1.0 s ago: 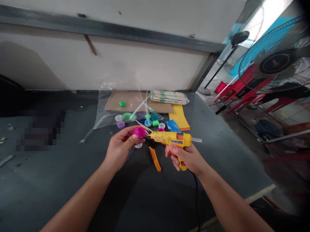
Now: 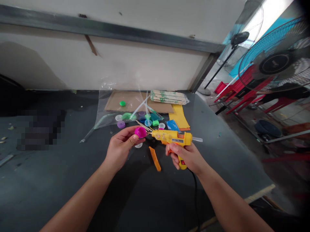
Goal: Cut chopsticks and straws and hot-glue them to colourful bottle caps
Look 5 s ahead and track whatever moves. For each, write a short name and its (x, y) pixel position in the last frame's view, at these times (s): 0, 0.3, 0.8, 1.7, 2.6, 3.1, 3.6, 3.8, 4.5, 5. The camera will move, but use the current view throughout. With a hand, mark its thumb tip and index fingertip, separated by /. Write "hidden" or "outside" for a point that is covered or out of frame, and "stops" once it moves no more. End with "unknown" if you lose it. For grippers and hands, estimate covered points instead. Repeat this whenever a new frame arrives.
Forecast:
magenta bottle cap: (141, 133) (142, 134) (139, 132) (129, 132) (141, 134) (140, 133) stops
left hand: (139, 135)/(140, 127) (140, 136)/(142, 129) (137, 133)/(139, 128) (127, 127)/(132, 130) (140, 135)/(141, 130) (138, 135)/(139, 129) stops
right hand: (169, 143)/(169, 154) (169, 143)/(169, 154) (177, 136)/(169, 145) (177, 137)/(169, 145) (171, 142)/(164, 151) (170, 141)/(164, 149) stops

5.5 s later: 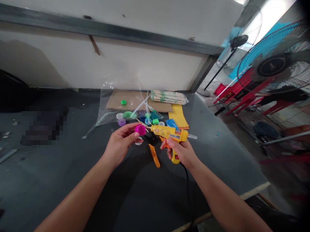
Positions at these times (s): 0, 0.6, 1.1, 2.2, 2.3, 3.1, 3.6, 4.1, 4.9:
magenta bottle cap: (140, 130) (140, 130) (141, 131) (127, 120) (127, 121) (130, 122) stops
yellow hot glue gun: (170, 133) (170, 133) (170, 133) (151, 120) stops
left hand: (140, 133)/(141, 125) (141, 133)/(140, 125) (141, 132)/(141, 126) (127, 122)/(127, 118) (127, 123)/(127, 118) (129, 123)/(130, 119) stops
right hand: (166, 139)/(164, 147) (167, 139)/(164, 146) (166, 139)/(164, 146) (147, 125)/(145, 133) stops

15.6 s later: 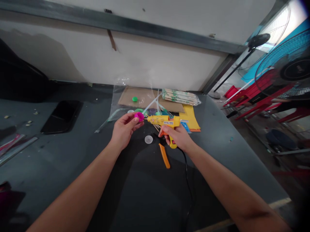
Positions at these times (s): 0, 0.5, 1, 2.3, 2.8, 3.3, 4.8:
magenta bottle cap: (139, 117) (139, 118) (140, 120) (143, 123) stops
left hand: (139, 118)/(138, 114) (138, 117)/(139, 117) (138, 117)/(140, 121) (141, 118)/(143, 125) (141, 118)/(145, 124) (141, 118)/(145, 124) (142, 121)/(144, 118)

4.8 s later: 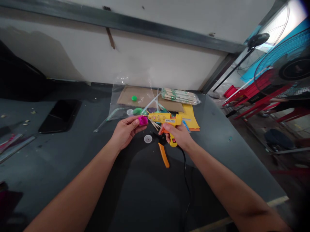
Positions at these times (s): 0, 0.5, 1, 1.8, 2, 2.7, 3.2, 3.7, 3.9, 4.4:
magenta bottle cap: (143, 121) (142, 119) (140, 118) (141, 118) (141, 118) (138, 117) (143, 119) (144, 123) (149, 126) (151, 127)
yellow hot glue gun: (166, 119) (166, 119) (166, 119) (166, 120) (166, 120) (164, 122) (166, 122) (171, 128) (174, 131) (175, 131)
left hand: (141, 120)/(143, 117) (141, 120)/(141, 115) (139, 119)/(140, 114) (140, 120)/(140, 114) (140, 119)/(139, 115) (138, 117)/(137, 113) (140, 119)/(141, 115) (142, 120)/(146, 118) (146, 122)/(150, 122) (149, 123)/(152, 123)
right hand: (162, 124)/(162, 132) (162, 124)/(162, 132) (162, 125)/(162, 133) (162, 125)/(162, 134) (161, 125)/(162, 133) (159, 128)/(160, 135) (160, 129)/(159, 134) (166, 133)/(162, 141) (169, 135)/(164, 144) (169, 135)/(166, 145)

